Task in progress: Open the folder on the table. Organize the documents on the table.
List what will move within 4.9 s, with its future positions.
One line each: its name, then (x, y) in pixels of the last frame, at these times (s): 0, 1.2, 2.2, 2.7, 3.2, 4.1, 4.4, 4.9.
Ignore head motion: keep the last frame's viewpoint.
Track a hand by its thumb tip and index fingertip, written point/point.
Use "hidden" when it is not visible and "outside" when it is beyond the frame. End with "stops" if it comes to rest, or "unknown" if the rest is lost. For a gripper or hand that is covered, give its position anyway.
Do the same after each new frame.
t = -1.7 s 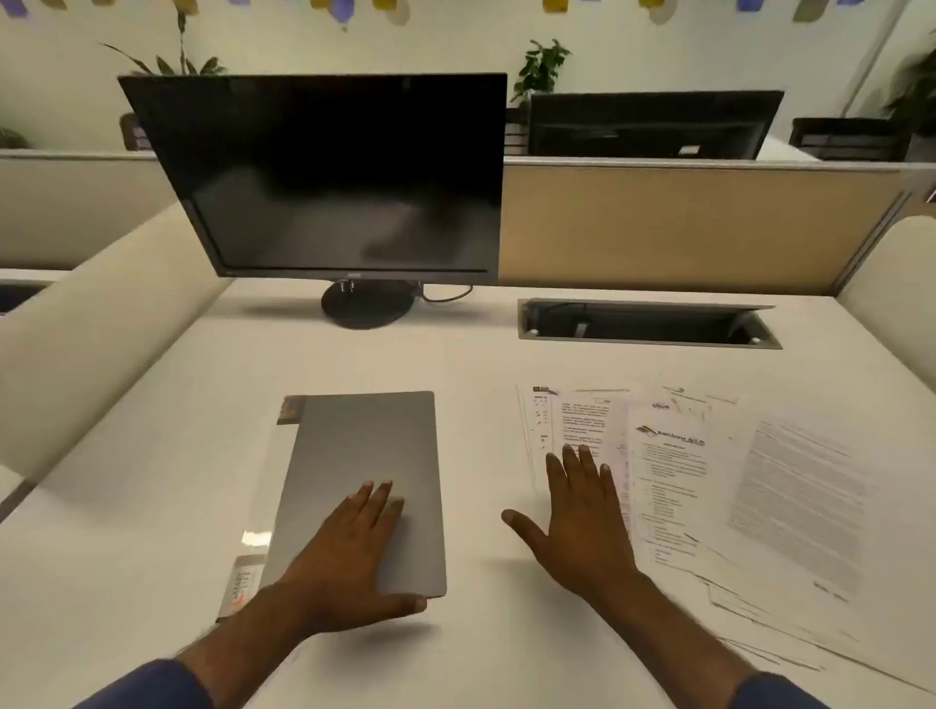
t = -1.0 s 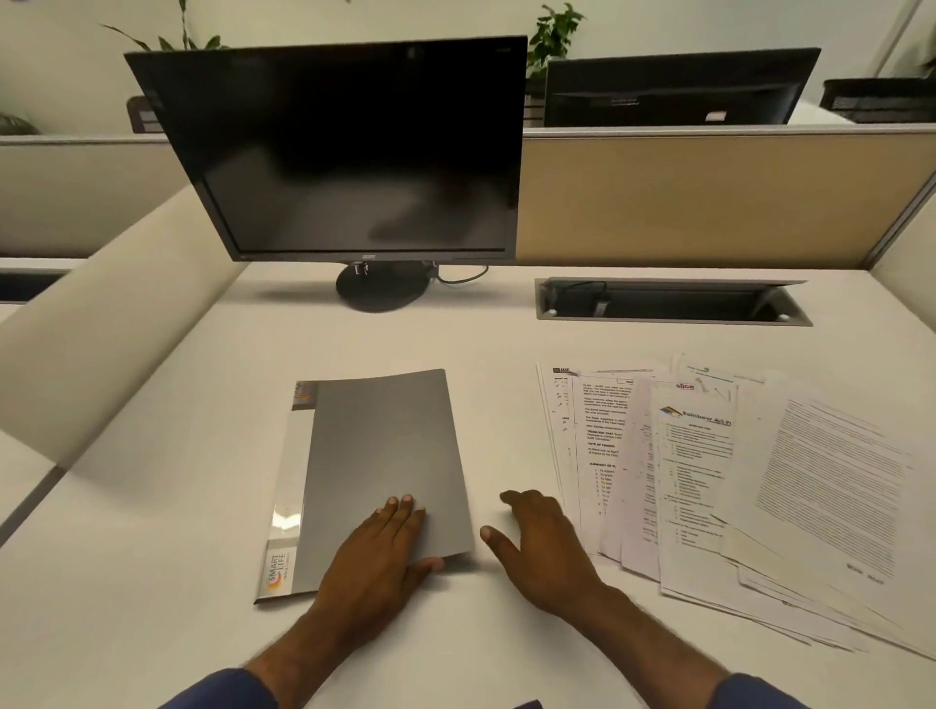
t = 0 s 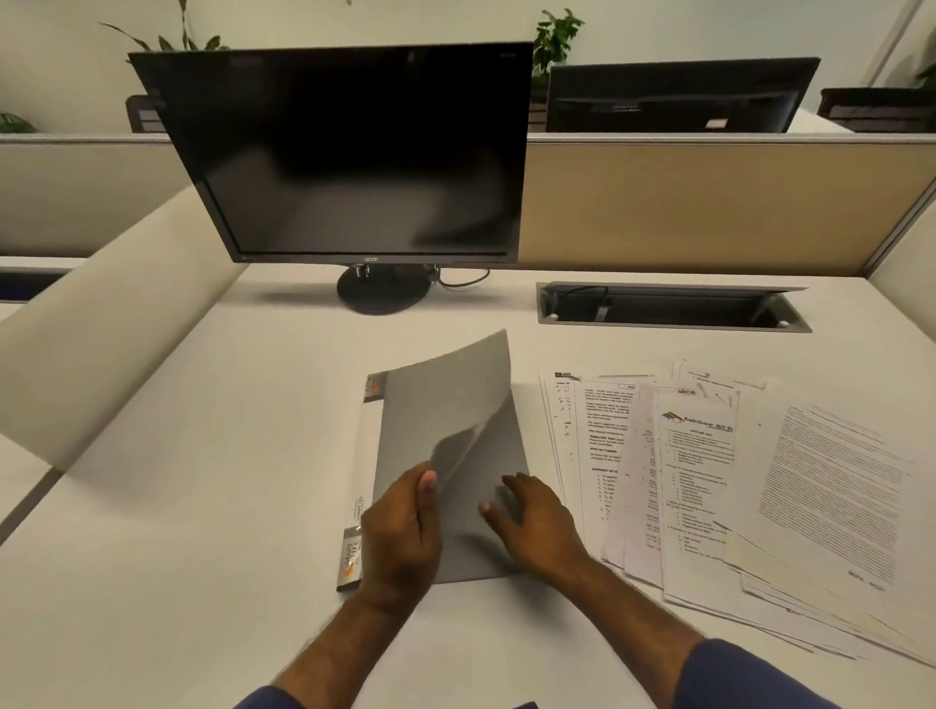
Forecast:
gray clip folder: (436, 471) (364, 454) (343, 458) stops
stack of printed documents: (724, 494) (724, 494) (724, 494) (724, 494) (716, 495) (691, 500) (678, 498) (671, 494)
left hand: (428, 471)/(438, 486) (271, 528)/(252, 475) (388, 489)/(344, 451) (396, 482)/(348, 446) (550, 492)/(514, 445) (670, 477)/(600, 448) (654, 473)/(580, 451) (638, 444)/(608, 439)
right hand: (482, 496)/(499, 475) (472, 521)/(448, 472) (458, 509)/(476, 462) (495, 503)/(510, 453) (712, 487)/(759, 472) (770, 505)/(838, 495) (737, 498)/(794, 475) (748, 481)/(807, 478)

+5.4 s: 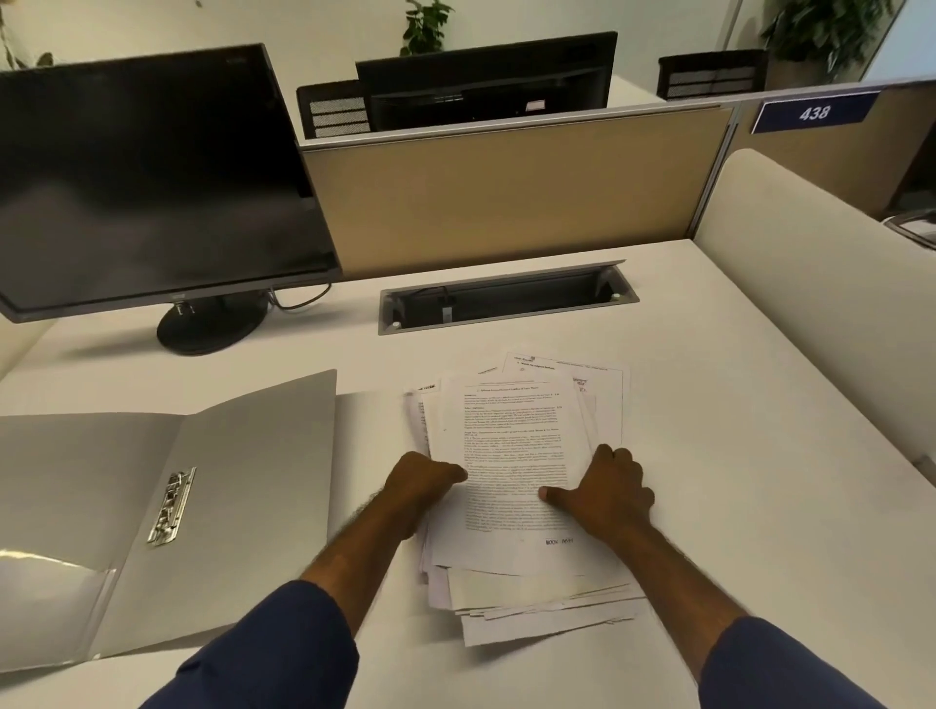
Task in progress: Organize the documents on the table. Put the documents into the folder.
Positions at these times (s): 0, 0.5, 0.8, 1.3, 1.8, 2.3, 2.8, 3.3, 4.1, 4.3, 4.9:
stack of printed documents: (521, 485) (520, 484) (513, 488) (507, 491) (512, 486) (497, 494) (469, 414) (460, 335) (473, 394) (465, 356) (457, 363)
left hand: (466, 468)/(450, 472) (475, 464)/(464, 466) (473, 467)/(442, 457) (463, 477)/(443, 473) (470, 461)/(459, 455) (454, 461)/(442, 442) (403, 417)/(402, 387) (379, 414)/(385, 350) (418, 386)/(415, 358) (408, 320)/(393, 312) (402, 341)/(382, 301)
right hand: (539, 487)/(596, 460) (529, 489)/(592, 458) (526, 499)/(579, 459) (526, 500)/(576, 455) (523, 499)/(575, 454) (515, 500)/(564, 447) (533, 428)/(531, 403) (518, 416)/(522, 355) (537, 403)/(547, 373) (536, 344)/(552, 342) (506, 367)/(550, 329)

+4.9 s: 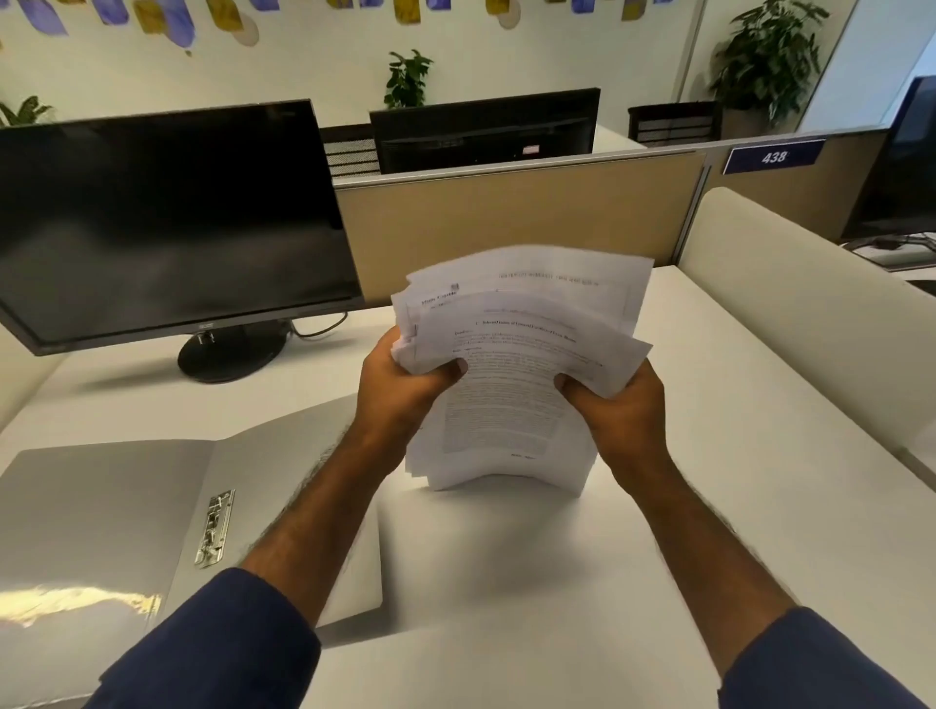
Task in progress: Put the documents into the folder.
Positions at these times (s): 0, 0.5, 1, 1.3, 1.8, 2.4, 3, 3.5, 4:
stack of printed documents: (515, 371) (521, 363) (523, 385) (516, 395) (511, 356) (522, 374) (526, 382) (521, 394) (511, 436)
left hand: (472, 351)/(447, 319) (472, 384)/(459, 350) (439, 297)/(422, 295) (427, 290)/(442, 321) (439, 301)/(431, 269) (475, 339)/(451, 308) (482, 340)/(467, 313) (479, 355)/(465, 334) (466, 368)/(461, 351)
right hand: (555, 374)/(589, 340) (557, 390)/(566, 364) (558, 372)/(574, 344) (558, 374)/(568, 357) (578, 309)/(588, 290) (560, 328)/(576, 322) (627, 247)/(616, 298) (650, 275)/(624, 298) (576, 406)/(576, 366)

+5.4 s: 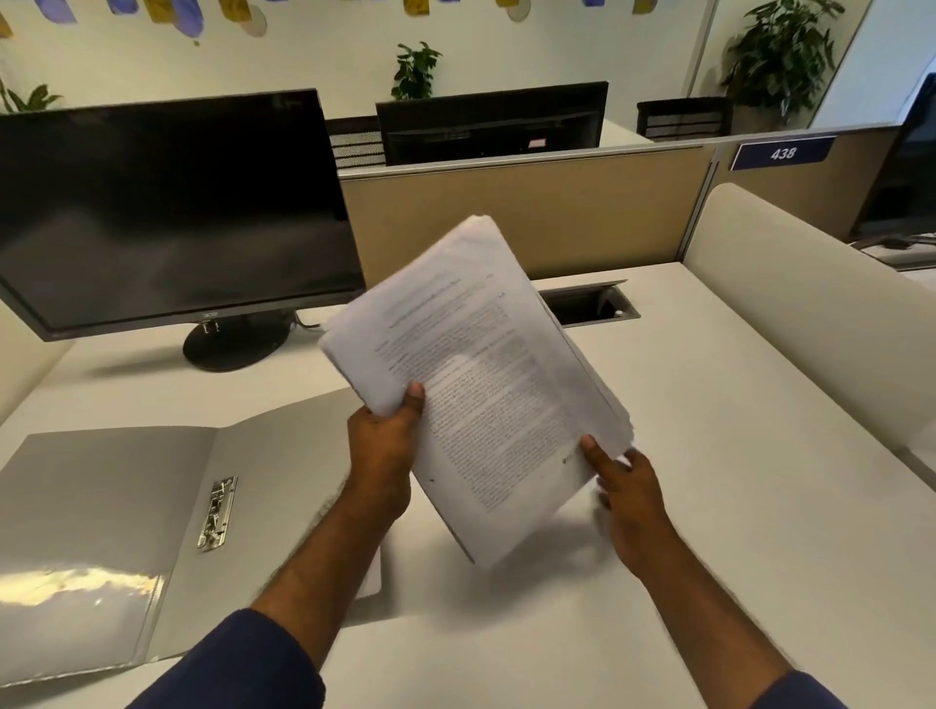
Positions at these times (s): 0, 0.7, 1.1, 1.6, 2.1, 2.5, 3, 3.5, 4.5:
stack of printed documents: (477, 389) (549, 432) (562, 424) (555, 443) (555, 428) (558, 426) (574, 445) (564, 436) (564, 440)
left hand: (422, 381)/(415, 380) (391, 375)/(431, 390) (492, 430)/(492, 421) (497, 475)/(476, 446) (513, 474)/(485, 446) (512, 471)/(500, 453) (479, 410)/(452, 414) (444, 389)/(442, 404) (493, 448)/(488, 421)
right hand: (584, 440)/(600, 436) (639, 454)/(625, 425) (629, 429)/(627, 410) (616, 472)/(628, 446) (609, 472)/(614, 457) (614, 476)/(618, 464) (681, 419)/(677, 406) (680, 382)/(661, 407) (633, 448)/(633, 425)

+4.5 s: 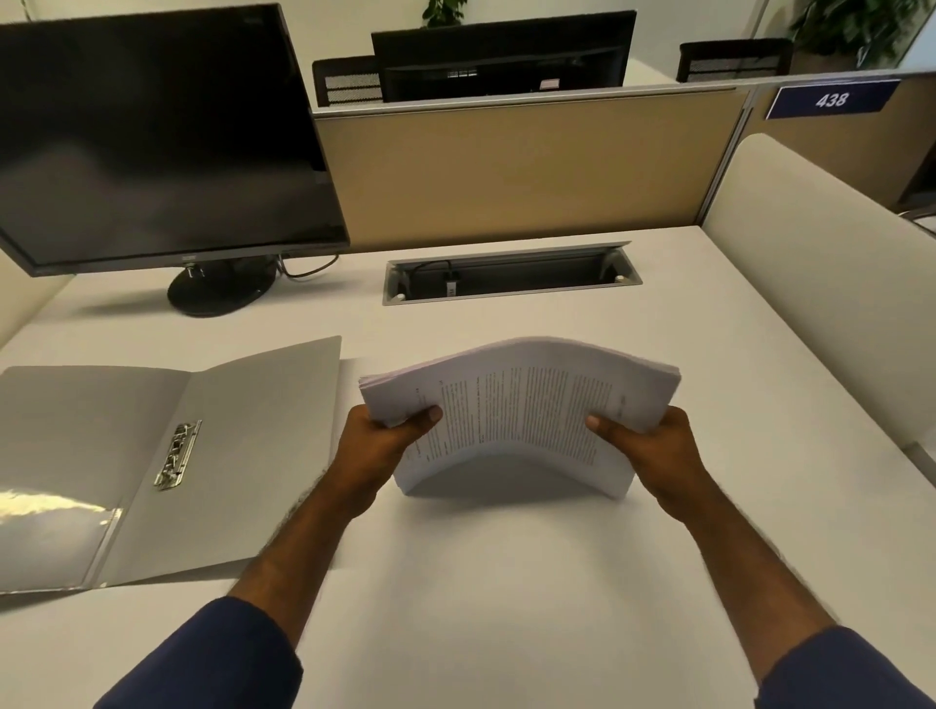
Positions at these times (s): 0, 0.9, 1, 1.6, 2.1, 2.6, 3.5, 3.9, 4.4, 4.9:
stack of printed documents: (515, 406) (501, 373) (500, 388) (485, 358) (516, 383) (509, 377) (503, 380) (490, 374) (376, 359) (298, 385)
left hand: (435, 409)/(433, 380) (437, 425)/(419, 404) (442, 431)/(426, 414) (429, 323)/(424, 314) (479, 297)/(465, 222) (460, 349)/(465, 329) (463, 392)/(468, 385) (444, 395)/(451, 397) (313, 359)/(326, 354) (221, 378)/(240, 393)
right hand: (591, 421)/(595, 396) (565, 437)/(567, 440) (563, 445)/(565, 447) (588, 369)/(671, 290) (551, 358)/(545, 335) (546, 363)/(546, 337) (541, 398)/(546, 393) (526, 403)/(532, 396) (440, 363)/(439, 340) (342, 383)/(349, 364)

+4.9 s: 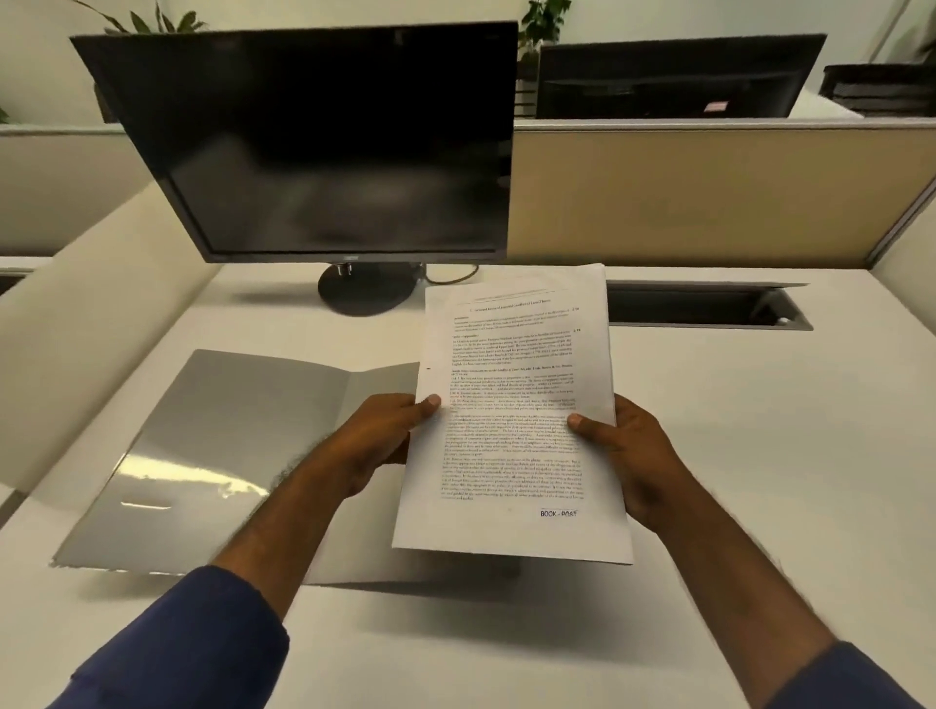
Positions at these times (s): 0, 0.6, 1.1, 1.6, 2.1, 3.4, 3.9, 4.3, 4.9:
gray clip folder: (322, 468) (321, 468) (337, 471) (376, 486) stops
stack of printed documents: (512, 412) (426, 431) (459, 468) (509, 479) (508, 486) (502, 479) (504, 480) (496, 483) (493, 482)
left hand: (440, 397)/(442, 410) (331, 469)/(344, 434) (354, 488)/(366, 438) (405, 505)/(404, 445) (411, 506)/(407, 446) (404, 422)/(410, 422) stops
right hand: (568, 419)/(564, 397) (470, 421)/(473, 402) (498, 463)/(500, 446) (544, 478)/(546, 460) (546, 481)/(548, 463) (535, 475)/(535, 460) (533, 473)/(533, 458) (529, 472)/(531, 455) (520, 480)/(534, 451)

